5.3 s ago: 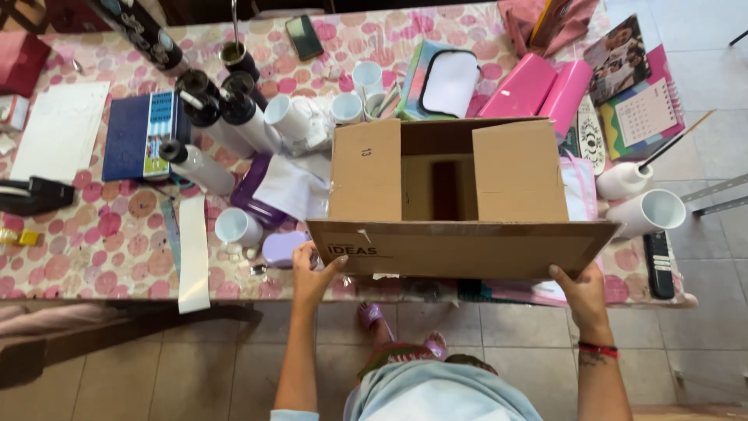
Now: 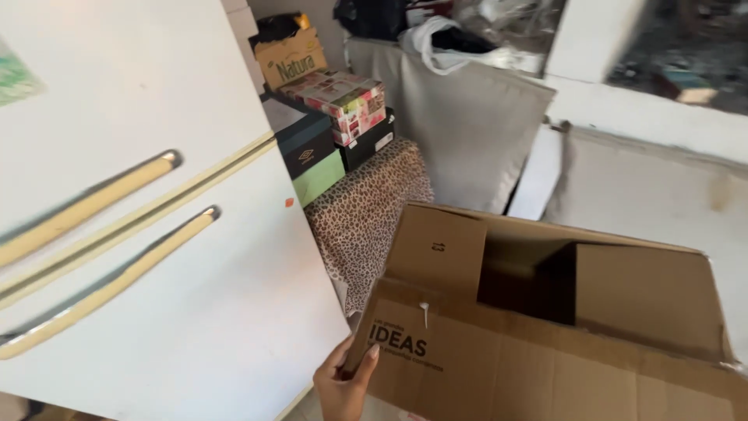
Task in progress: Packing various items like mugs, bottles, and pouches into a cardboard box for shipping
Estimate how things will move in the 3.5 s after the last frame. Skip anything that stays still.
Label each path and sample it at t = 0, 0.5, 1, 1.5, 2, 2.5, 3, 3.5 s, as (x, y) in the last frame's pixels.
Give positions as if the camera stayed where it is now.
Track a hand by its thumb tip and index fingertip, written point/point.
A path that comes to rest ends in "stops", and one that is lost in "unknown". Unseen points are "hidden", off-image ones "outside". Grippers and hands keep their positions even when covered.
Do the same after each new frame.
brown cardboard box printed IDEAS: (549, 325) (491, 157) (416, 43) (335, 42) (334, 49) (340, 53) (333, 58) (333, 55)
left hand: (374, 348)/(360, 333) (395, 232)/(380, 231) (355, 100)/(338, 105) (278, 72)/(255, 70) (304, 79)/(281, 88) (320, 85)/(294, 70) (313, 83)/(288, 76) (314, 83)/(291, 69)

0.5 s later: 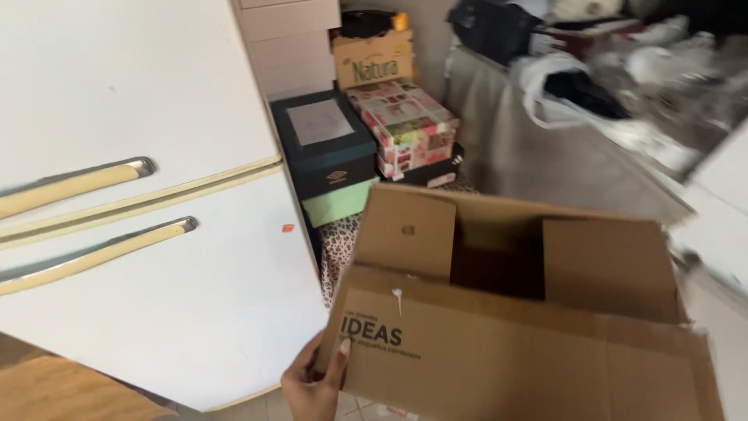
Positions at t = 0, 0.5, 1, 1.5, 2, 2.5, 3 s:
brown cardboard box printed IDEAS: (514, 306) (483, 102) (399, 63) (396, 71) (403, 77) (395, 80) (396, 76)
left hand: (342, 347)/(331, 331) (358, 162)/(343, 157) (315, 85)/(288, 77) (347, 98)/(320, 101) (365, 109)/(340, 85) (360, 104)/(335, 88) (357, 106)/(335, 84)

